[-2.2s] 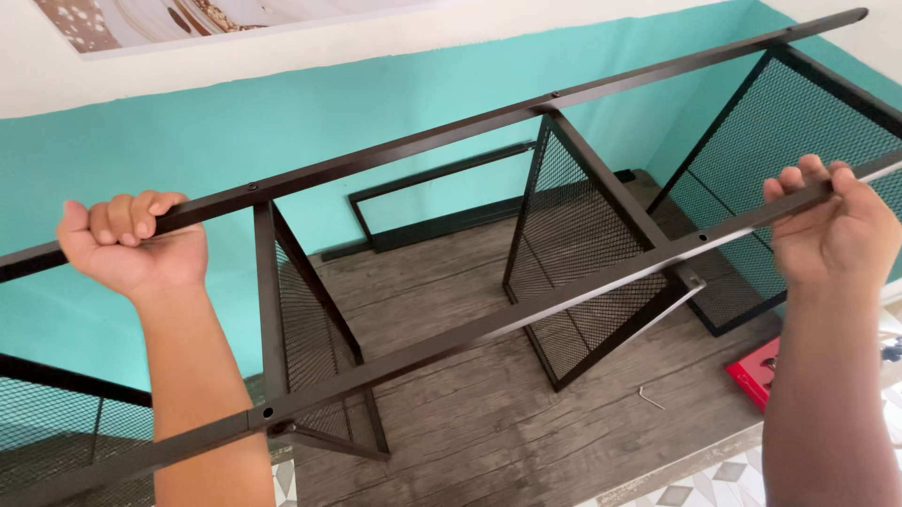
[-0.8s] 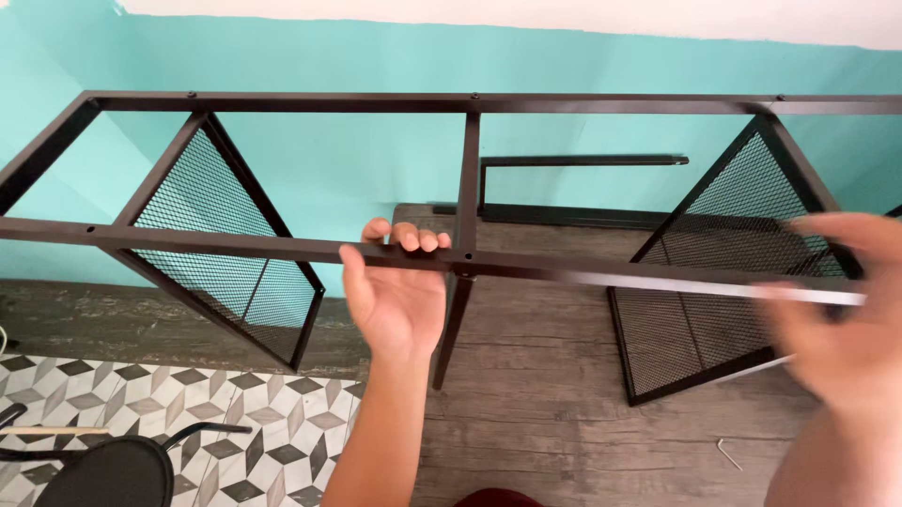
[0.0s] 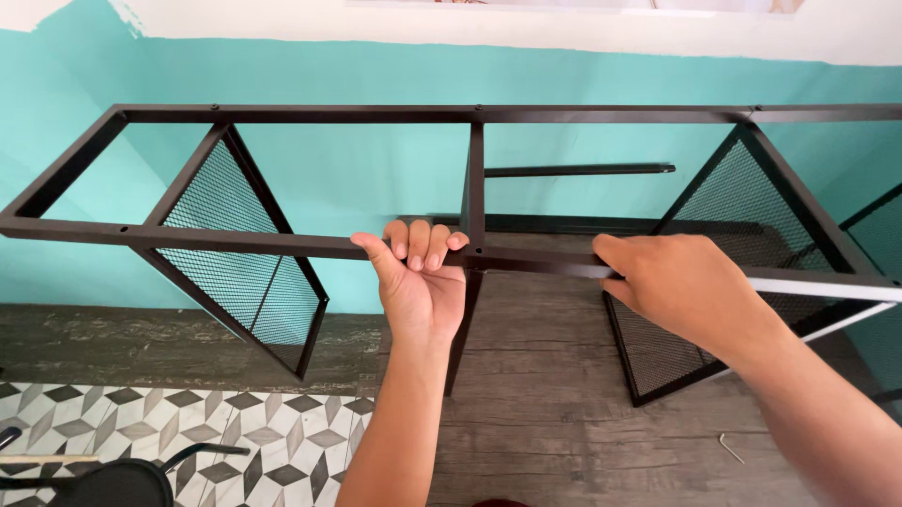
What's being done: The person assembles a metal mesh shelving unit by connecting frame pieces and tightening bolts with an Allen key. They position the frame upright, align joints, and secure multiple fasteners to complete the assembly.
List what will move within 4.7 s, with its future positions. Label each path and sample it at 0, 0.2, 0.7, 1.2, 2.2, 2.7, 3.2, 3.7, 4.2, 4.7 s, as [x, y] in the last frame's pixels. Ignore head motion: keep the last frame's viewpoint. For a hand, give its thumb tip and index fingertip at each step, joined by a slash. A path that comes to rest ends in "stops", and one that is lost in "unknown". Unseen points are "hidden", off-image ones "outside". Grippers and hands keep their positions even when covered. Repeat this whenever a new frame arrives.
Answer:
black metal mesh shelving unit: [578, 239] [574, 241] [576, 237] [576, 233] [581, 231] [581, 231] [566, 248] [548, 255] [535, 263] [535, 263]
left hand: [347, 239]/[400, 259] [357, 239]/[407, 258] [366, 242]/[417, 259] [364, 234]/[412, 252] [336, 246]/[343, 236] [451, 146]/[508, 96] [472, 140]/[443, 127] [462, 145]/[436, 131] [496, 146]/[485, 79] [432, 352]/[417, 329]
right hand: [601, 284]/[618, 260] [609, 281]/[629, 260] [615, 270]/[641, 261] [613, 263]/[636, 254] outside [728, 167]/[765, 98] [706, 153]/[719, 131] [711, 148]/[716, 130] [798, 116]/[818, 57] outside

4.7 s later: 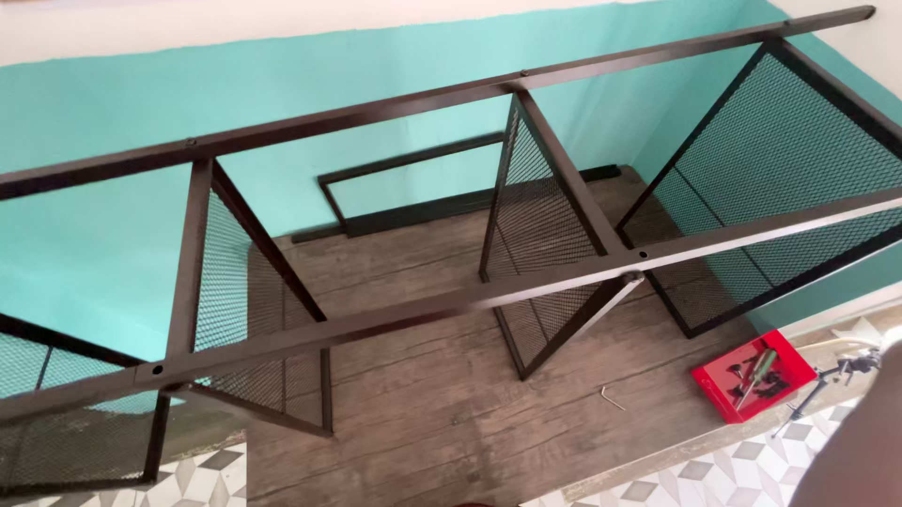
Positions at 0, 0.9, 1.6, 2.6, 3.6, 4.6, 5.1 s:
black metal mesh shelving unit: [395, 268] [395, 268] [395, 268] [395, 268] [395, 268] [450, 245] [451, 242]
silver Allen key: [610, 399] [610, 399] [610, 399] [625, 408] outside outside outside
small black bolt: [785, 21] [785, 21] [785, 21] [785, 21] [785, 21] [785, 21] outside
left hand: [264, 410]/[246, 385] [324, 434]/[320, 427] [396, 416]/[395, 408] [523, 462]/[531, 447] [608, 263]/[588, 229] [697, 24]/[676, 32] [697, 23]/[678, 29]

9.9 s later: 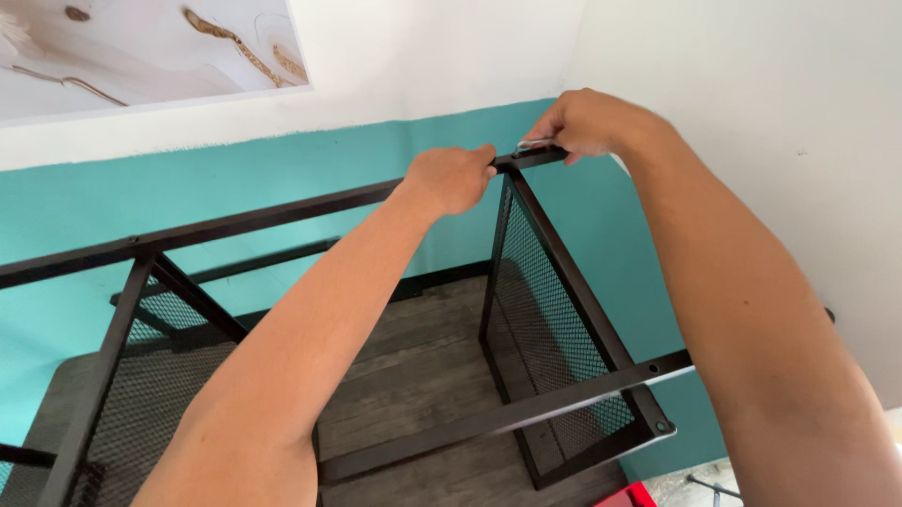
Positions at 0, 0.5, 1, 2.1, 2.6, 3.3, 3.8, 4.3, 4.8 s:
black metal mesh shelving unit: [324, 352] [324, 354] [325, 350] [321, 353] [325, 374] [329, 368] [319, 362] stops
silver Allen key: [533, 142] [520, 138] [494, 143] [528, 150] [525, 156] [488, 156] [522, 157] [532, 153] [528, 149]
left hand: [493, 170]/[483, 167] [492, 168]/[481, 167] [485, 167]/[472, 190] [478, 170]/[466, 180] [483, 177]/[472, 184] [482, 170]/[468, 183] stops
right hand: [548, 151]/[525, 147] [529, 126]/[515, 126] [512, 142]/[502, 138] [548, 155]/[547, 150] [536, 144]/[552, 148] [511, 144]/[495, 147] [511, 171]/[518, 168] [549, 158]/[544, 152] [543, 143]/[542, 146]

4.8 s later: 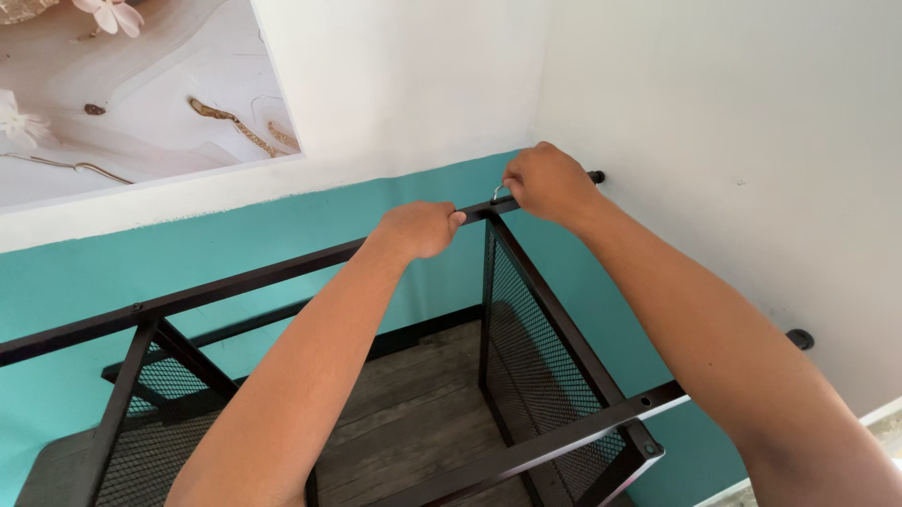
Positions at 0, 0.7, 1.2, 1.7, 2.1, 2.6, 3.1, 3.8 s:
black metal mesh shelving unit: [318, 397] [313, 396] [313, 394] [315, 391] [315, 394] [318, 394] [305, 404] [338, 404]
silver Allen key: [499, 189] [466, 197] [494, 194] [506, 194] [498, 192] [494, 185] [471, 202] [512, 190]
small black bolt: [493, 203] hidden hidden [491, 202] [493, 203] [494, 198] [501, 197] [511, 195]
right hand: [511, 183]/[511, 186] [480, 194]/[467, 192] [497, 205]/[512, 204] [530, 185]/[520, 187] [518, 193]/[512, 193] [505, 183]/[497, 182] [475, 197]/[474, 192] [531, 193]/[523, 186]

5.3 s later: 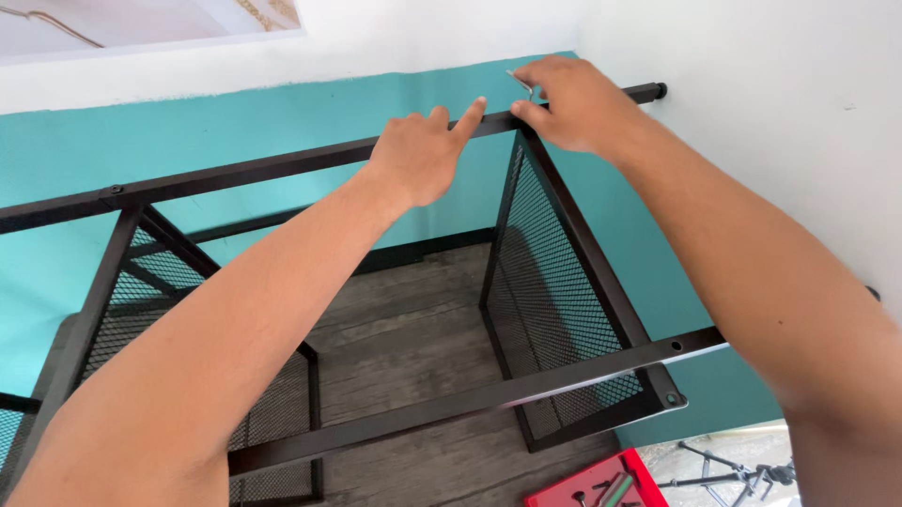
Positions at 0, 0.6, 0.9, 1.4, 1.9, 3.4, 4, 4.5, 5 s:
black metal mesh shelving unit: [317, 317] [311, 314] [312, 315] [313, 315] [312, 312] [344, 322] [336, 318] [325, 322] [324, 322]
silver Allen key: [524, 85] [521, 102] [525, 100] [530, 98] [502, 90] [502, 103] [518, 102] [531, 101] [499, 104]
left hand: [438, 156]/[481, 96] [418, 185]/[470, 106] [416, 186]/[470, 107] [418, 185]/[472, 107] [421, 184]/[477, 105] [425, 186]/[483, 119] [421, 191]/[479, 116] [413, 195]/[472, 115] [411, 195]/[471, 118]
right hand: [516, 108]/[518, 73] [498, 115]/[513, 110] [536, 113]/[528, 108] [557, 93]/[548, 90] [522, 107]/[513, 91] [533, 102]/[521, 105] [528, 118]/[531, 112] [552, 101]/[542, 98] [519, 107]/[503, 102]

